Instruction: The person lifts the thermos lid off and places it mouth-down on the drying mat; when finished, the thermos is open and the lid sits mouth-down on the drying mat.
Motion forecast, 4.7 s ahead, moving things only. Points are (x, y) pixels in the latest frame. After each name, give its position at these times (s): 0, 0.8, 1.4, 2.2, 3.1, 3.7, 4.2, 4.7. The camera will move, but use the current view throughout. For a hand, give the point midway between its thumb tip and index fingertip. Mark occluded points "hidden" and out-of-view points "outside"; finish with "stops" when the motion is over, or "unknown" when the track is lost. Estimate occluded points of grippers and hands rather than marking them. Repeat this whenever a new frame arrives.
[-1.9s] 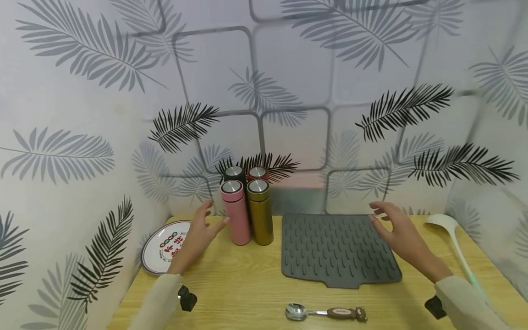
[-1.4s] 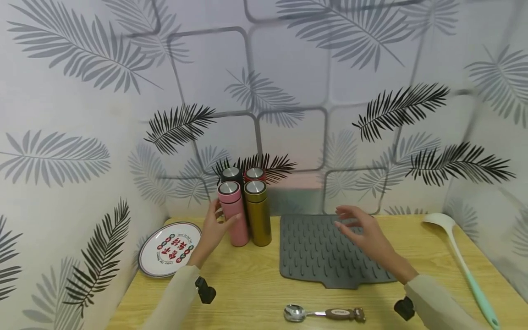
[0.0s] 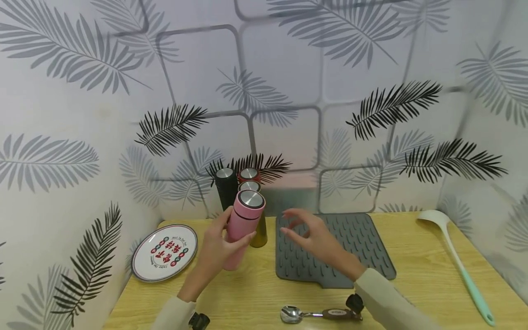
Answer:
pink thermos body: (240, 239) (263, 241) (254, 246) (251, 247) (251, 253) stops
pink thermos lid: (250, 204) (290, 223) (287, 234) (290, 234) (292, 242) stops
left hand: (250, 217) (273, 230) (273, 234) (274, 235) (277, 240) stops
right hand: (283, 218) (285, 215) (284, 224) (295, 212) (288, 232) (293, 222) (290, 229) (289, 225)

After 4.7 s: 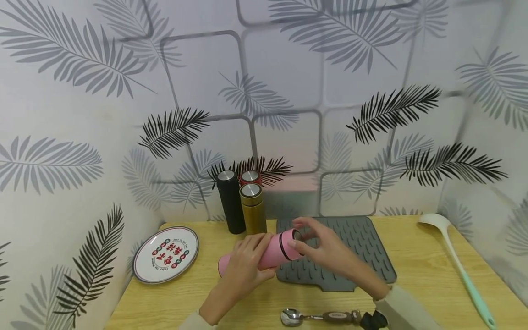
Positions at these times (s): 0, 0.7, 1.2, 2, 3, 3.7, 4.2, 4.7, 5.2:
pink thermos body: (252, 256) (253, 259) (255, 259) (269, 247) (243, 235) (227, 227) stops
pink thermos lid: (291, 245) (293, 248) (298, 248) (329, 230) (335, 222) (325, 219) (311, 221) (304, 222) (303, 223)
left hand: (276, 244) (278, 245) (280, 246) (276, 235) (246, 215) (230, 209) stops
right hand: (290, 227) (290, 236) (294, 231) (318, 225) (324, 216) (317, 214) (305, 216) (299, 217) (299, 219)

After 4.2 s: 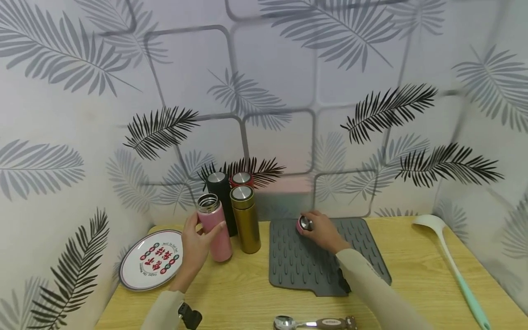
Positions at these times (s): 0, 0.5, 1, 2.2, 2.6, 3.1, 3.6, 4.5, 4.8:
gold thermos body: (247, 229) (247, 229) (247, 229) (247, 229) (247, 229) (251, 229) (253, 231) (269, 255) (268, 262)
gold thermos lid: (242, 196) (242, 196) (242, 196) (242, 196) (242, 196) (242, 197) (246, 200) (285, 234) (290, 245)
left hand: (221, 212) (222, 213) (220, 213) (238, 222) (243, 215) (247, 209) (251, 208) (275, 239) (277, 247)
right hand: (299, 218) (292, 219) (293, 221) (301, 223) (304, 227) (299, 237) (286, 240) (286, 226) (285, 231)

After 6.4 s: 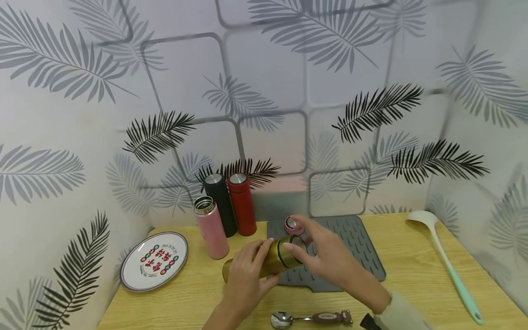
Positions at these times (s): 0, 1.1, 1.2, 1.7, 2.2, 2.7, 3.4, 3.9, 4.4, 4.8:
gold thermos body: (255, 262) (256, 263) (256, 263) (256, 264) (255, 263) (258, 264) (258, 264) (263, 258) (254, 240) (247, 230)
gold thermos lid: (292, 251) (290, 250) (289, 251) (290, 251) (289, 252) (291, 252) (292, 252) (293, 244) (309, 233) (319, 228)
left hand: (278, 250) (276, 252) (277, 251) (277, 252) (275, 252) (279, 252) (277, 252) (275, 246) (261, 227) (250, 212)
right hand: (288, 226) (283, 236) (285, 229) (284, 233) (281, 244) (288, 226) (284, 246) (289, 240) (301, 228) (313, 221)

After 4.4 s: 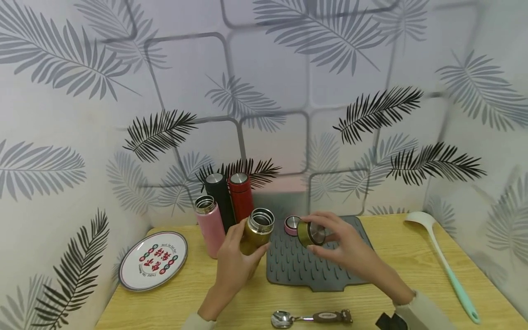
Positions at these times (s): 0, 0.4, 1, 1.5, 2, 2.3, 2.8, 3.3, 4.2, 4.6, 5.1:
gold thermos body: (255, 239) (243, 229) (241, 223) (244, 221) (246, 219) (248, 221) (253, 218) stops
gold thermos lid: (311, 233) (320, 228) (330, 226) (325, 224) (319, 225) stops
black thermos body: (225, 211) (225, 211) (225, 211) (225, 211) (225, 211) (225, 211) (225, 211) (225, 211) (228, 209) (229, 209) (225, 198)
black thermos lid: (215, 182) (215, 182) (215, 182) (215, 182) (215, 182) (215, 182) (215, 182) (215, 182) (216, 182) (217, 182) (207, 173)
left hand: (262, 226) (251, 212) (246, 206) (247, 207) (246, 208) (245, 209) (242, 215) (218, 198) (225, 178) (225, 181) (216, 173)
right hand: (302, 227) (314, 221) (322, 219) (317, 218) (313, 218) (313, 220) (315, 221) (318, 223) (314, 222) stops

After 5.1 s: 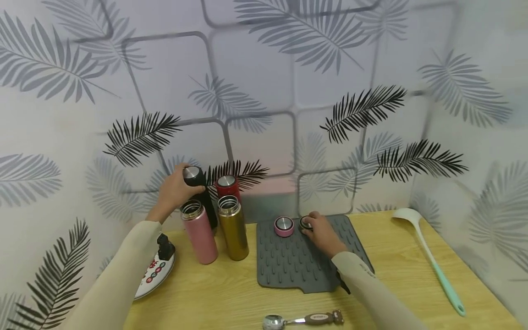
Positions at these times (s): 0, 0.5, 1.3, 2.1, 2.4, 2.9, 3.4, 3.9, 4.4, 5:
black thermos body: (206, 203) (172, 185) (178, 249) (220, 281) (237, 267) (239, 261) (240, 260) (238, 262) (238, 262) (240, 269)
black thermos lid: (193, 176) (149, 155) (173, 190) (247, 237) (267, 244) (280, 237) (280, 235) (283, 239) (282, 242) (282, 246)
left hand: (203, 175) (164, 153) (184, 194) (249, 232) (264, 241) (264, 247) (261, 245) (261, 247) (260, 247) (264, 252)
right hand: (300, 222) (301, 222) (300, 221) (268, 219) (260, 237) (270, 230) (270, 224) (273, 228) (275, 235) (279, 218)

